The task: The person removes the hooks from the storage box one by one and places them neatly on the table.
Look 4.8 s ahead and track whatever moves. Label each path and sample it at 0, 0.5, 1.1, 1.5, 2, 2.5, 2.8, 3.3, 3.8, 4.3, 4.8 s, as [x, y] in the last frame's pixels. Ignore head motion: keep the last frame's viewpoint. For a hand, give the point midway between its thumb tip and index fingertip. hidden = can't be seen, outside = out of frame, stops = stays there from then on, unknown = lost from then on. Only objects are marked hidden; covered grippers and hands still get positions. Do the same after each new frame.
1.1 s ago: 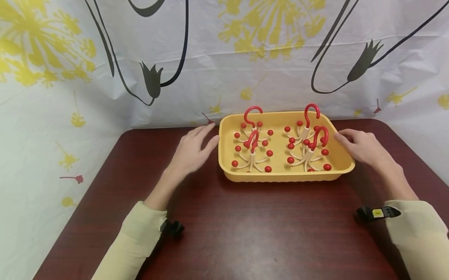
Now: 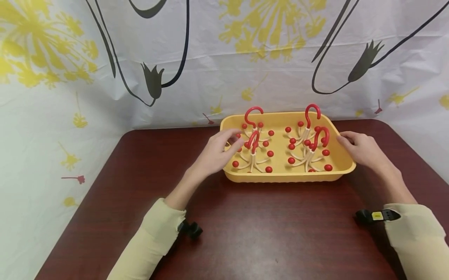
red and cream multi-prong hook: [253, 155] [253, 155] [254, 155] [254, 148] [251, 141] [242, 132] [232, 129] [214, 126] [201, 127] [198, 128] [201, 131]
left hand: [248, 137] [257, 142] [255, 142] [255, 135] [251, 126] [237, 116] [225, 112] [207, 109] [194, 110] [191, 113] [195, 116]

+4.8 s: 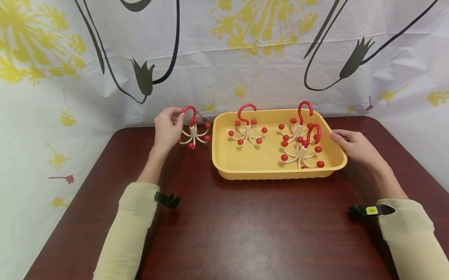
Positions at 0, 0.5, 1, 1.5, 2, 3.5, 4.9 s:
red and cream multi-prong hook: [248, 127] [248, 127] [248, 127] [248, 127] [248, 127] [248, 126] [239, 118]
left hand: [188, 113] [189, 116] [187, 115] [186, 109] [205, 108] [246, 112] [235, 107]

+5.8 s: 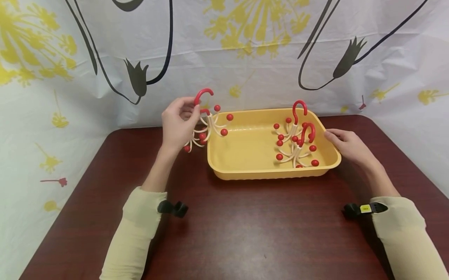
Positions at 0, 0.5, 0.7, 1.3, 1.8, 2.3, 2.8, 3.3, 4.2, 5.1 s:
red and cream multi-prong hook: [210, 117] [193, 114] [185, 114] [160, 115] [149, 119] [149, 129] [152, 133] [154, 133] stops
left hand: [203, 104] [183, 101] [173, 100] [145, 99] [135, 105] [136, 115] [141, 122] [143, 123] [137, 116] [171, 112]

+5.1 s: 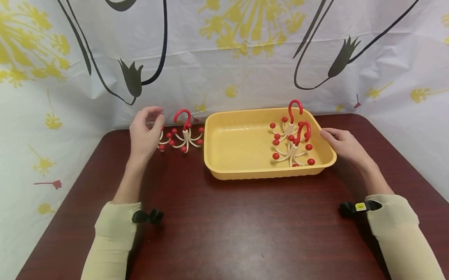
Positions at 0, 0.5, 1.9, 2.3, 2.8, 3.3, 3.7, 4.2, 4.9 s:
red and cream multi-prong hook: [294, 146] [294, 146] [294, 146] [294, 146] [294, 146] [298, 146] [298, 146] [295, 143] [276, 135]
left hand: [166, 113] [200, 117] [285, 135] [300, 140] [312, 141] [313, 140] [310, 140] [308, 132] [287, 123]

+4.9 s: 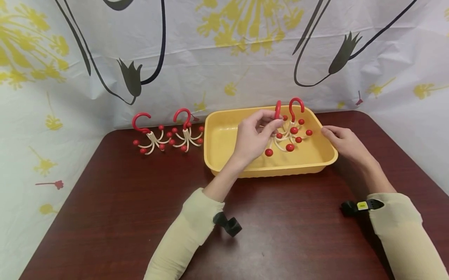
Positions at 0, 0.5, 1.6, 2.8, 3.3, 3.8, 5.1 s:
red and cream multi-prong hook: [276, 133] [254, 130] [195, 129] [144, 147] [136, 155] [138, 160] [134, 162]
left hand: [286, 120] [264, 118] [194, 118] [136, 135] [128, 146] [127, 153] [110, 148]

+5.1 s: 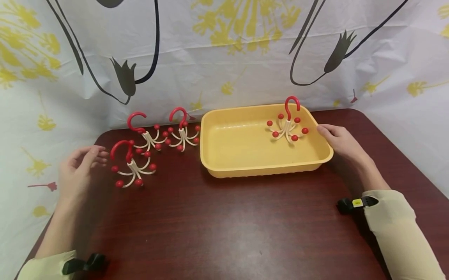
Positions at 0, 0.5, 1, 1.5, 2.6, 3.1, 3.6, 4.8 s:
left hand: [105, 149] [101, 134] [132, 130] [174, 132] [234, 129] [256, 126] [276, 120] [304, 112]

